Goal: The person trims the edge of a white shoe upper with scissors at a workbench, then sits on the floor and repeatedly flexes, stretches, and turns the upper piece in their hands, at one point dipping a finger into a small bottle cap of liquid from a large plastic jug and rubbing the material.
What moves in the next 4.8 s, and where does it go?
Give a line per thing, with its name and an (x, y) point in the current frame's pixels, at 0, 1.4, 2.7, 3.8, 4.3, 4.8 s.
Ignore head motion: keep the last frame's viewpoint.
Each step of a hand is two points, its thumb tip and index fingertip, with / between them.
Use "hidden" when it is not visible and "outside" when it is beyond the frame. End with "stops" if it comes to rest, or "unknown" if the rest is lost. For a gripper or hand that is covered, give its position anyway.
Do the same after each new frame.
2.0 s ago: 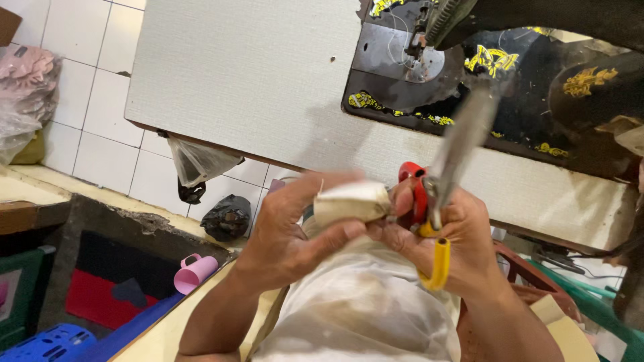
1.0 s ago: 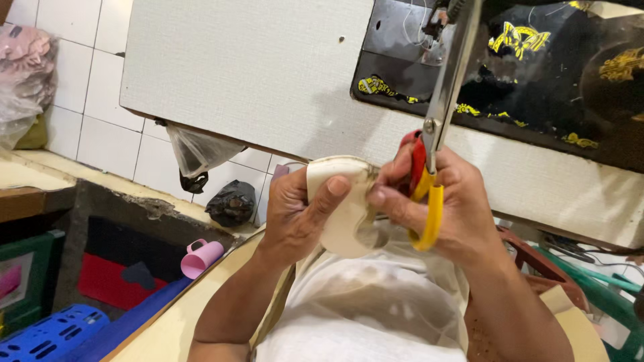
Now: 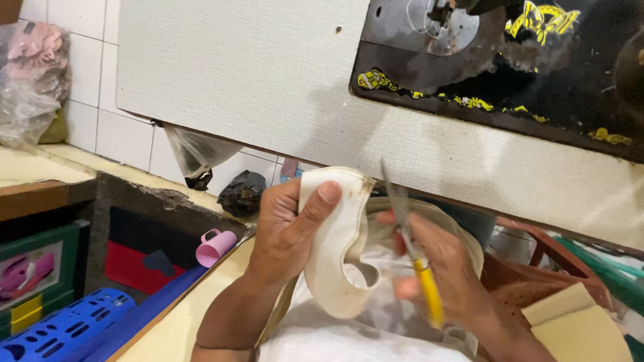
white shoe upper: (334, 241) (357, 185) (358, 168) (211, 55) outside outside
scissors with red and yellow handles: (413, 251) (508, 210) (493, 154) (351, 25) outside outside
left hand: (330, 189)/(352, 193) (369, 202)/(375, 190) (285, 181)/(324, 129) outside outside outside
right hand: (411, 286)/(389, 224) (407, 240)/(453, 205) (430, 190)/(459, 169) (313, 82)/(340, 46) outside outside

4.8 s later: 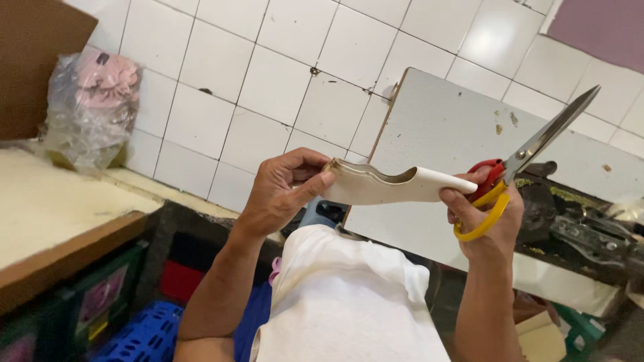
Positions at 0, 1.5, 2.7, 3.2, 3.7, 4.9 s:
white shoe upper: (392, 188) (385, 4) outside outside outside outside
scissors with red and yellow handles: (508, 173) (502, 41) outside outside outside outside
left hand: (330, 177)/(333, 167) outside outside unknown
right hand: (445, 191)/(475, 180) (423, 36)/(451, 28) outside outside outside outside

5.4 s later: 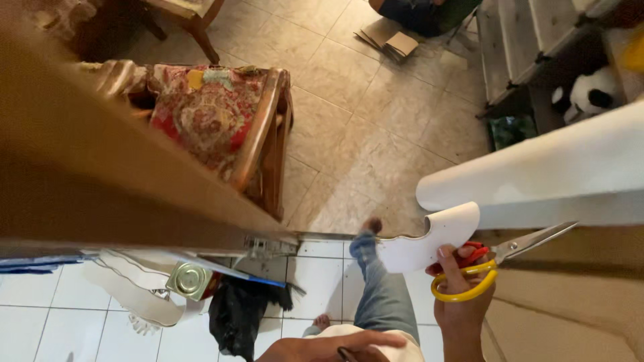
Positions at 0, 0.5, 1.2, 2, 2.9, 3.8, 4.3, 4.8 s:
white shoe upper: (431, 243) (432, 3) outside outside outside outside outside outside
scissors with red and yellow handles: (495, 257) outside outside outside outside outside outside outside
black eyeglasses: (347, 354) outside outside outside outside outside outside outside
left hand: outside/(395, 342) (410, 69)/(427, 83) outside outside outside outside outside outside
right hand: (445, 252)/(460, 255) outside outside outside outside outside outside outside

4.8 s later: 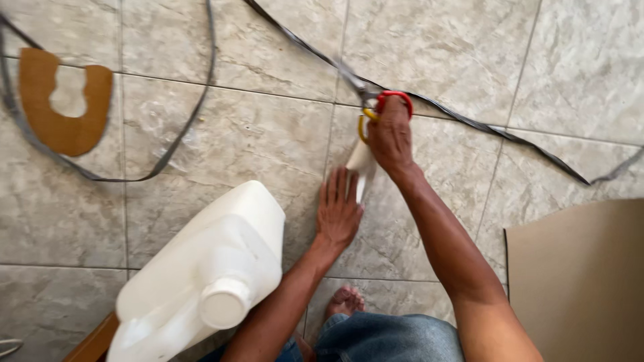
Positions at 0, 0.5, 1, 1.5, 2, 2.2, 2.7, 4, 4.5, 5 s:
white shoe upper: (360, 166) (359, 155) (332, 132) stops
scissors with red and yellow handles: (370, 101) (425, 151) (433, 164) stops
black eyeglasses: (348, 243) (348, 247) (348, 247) (329, 246) (462, 294) stops
large white plastic jug: (206, 277) (206, 277) (206, 277) (206, 277) (229, 252) (259, 258) (348, 268) (435, 294) (412, 290) (419, 285)
left hand: (364, 207)/(356, 174) (364, 182)/(342, 143) (418, 163)/(406, 125) (272, 216)/(228, 178) (228, 221)/(192, 205) (259, 229)/(232, 211) (349, 238)/(328, 230) (397, 284)/(412, 252) (440, 240)/(429, 207) (424, 242)/(435, 213)
right hand: (378, 118)/(381, 102) (422, 166)/(434, 153) (450, 198)/(463, 175) (339, 233)/(323, 208) (464, 253)/(467, 241) (464, 266)/(470, 248) (402, 344)/(416, 334) (459, 329)/(472, 327) (421, 264)/(454, 247) (400, 263)/(439, 259)

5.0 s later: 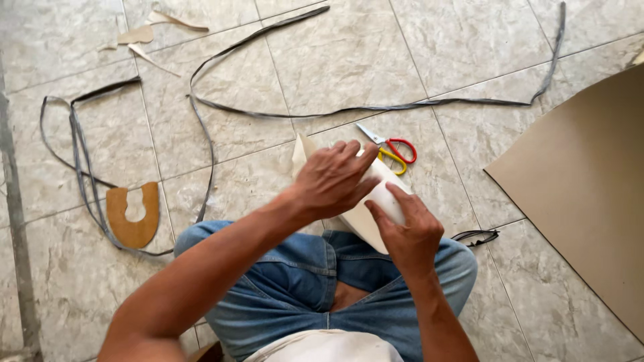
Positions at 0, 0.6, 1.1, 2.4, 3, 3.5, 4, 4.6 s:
large white plastic jug: (374, 201) (374, 199) (373, 204) (404, 202) (393, 194) (408, 192) (376, 177) (342, 173)
small white jug cap: hidden hidden (364, 173) hidden (338, 180) (351, 177) (317, 160) (290, 155)
left hand: (372, 178)/(367, 155) (373, 190)/(357, 167) (379, 184)/(356, 163) (396, 189)/(384, 169) (346, 194)/(343, 160) (359, 200)/(359, 165) (330, 185)/(325, 149) (312, 179)/(305, 146)
right hand: (368, 204)/(390, 185) (368, 207)/(389, 188) (372, 207)/(389, 185) (393, 205)/(405, 180) (397, 205)/(397, 178) (418, 203)/(417, 176) (385, 192)/(378, 165) (346, 186)/(348, 164)

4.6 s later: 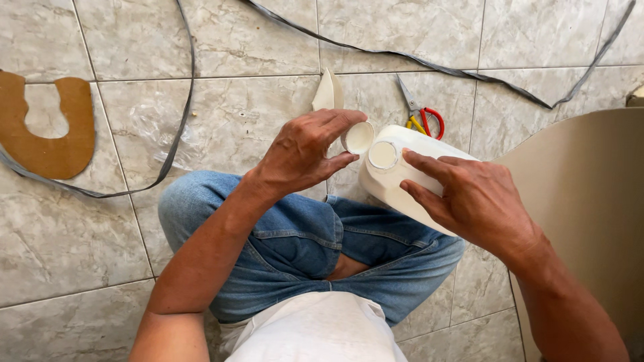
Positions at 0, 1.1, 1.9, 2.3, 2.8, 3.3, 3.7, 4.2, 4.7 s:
large white plastic jug: (418, 179) (380, 163) (375, 160) (376, 160) (378, 162) (438, 180) (477, 191) (516, 185) (518, 186)
small white jug cap: (358, 137) (321, 120) (316, 117) (318, 118) (319, 120) (354, 138) (383, 135) (375, 128) (376, 129)
left hand: (355, 158)/(364, 115) (330, 144)/(330, 105) (330, 140)/(328, 101) (331, 143)/(329, 102) (333, 144)/(330, 104) (357, 161)/(358, 121) (372, 151)/(380, 119) (362, 141)/(371, 117) (333, 115)/(315, 79)
right hand: (406, 188)/(408, 154) (371, 166)/(375, 138) (368, 163)/(372, 134) (369, 165)/(375, 136) (372, 167)/(376, 137) (456, 193)/(472, 158) (509, 211)/(536, 189) (525, 207)/(545, 190) (550, 242)/(569, 232)

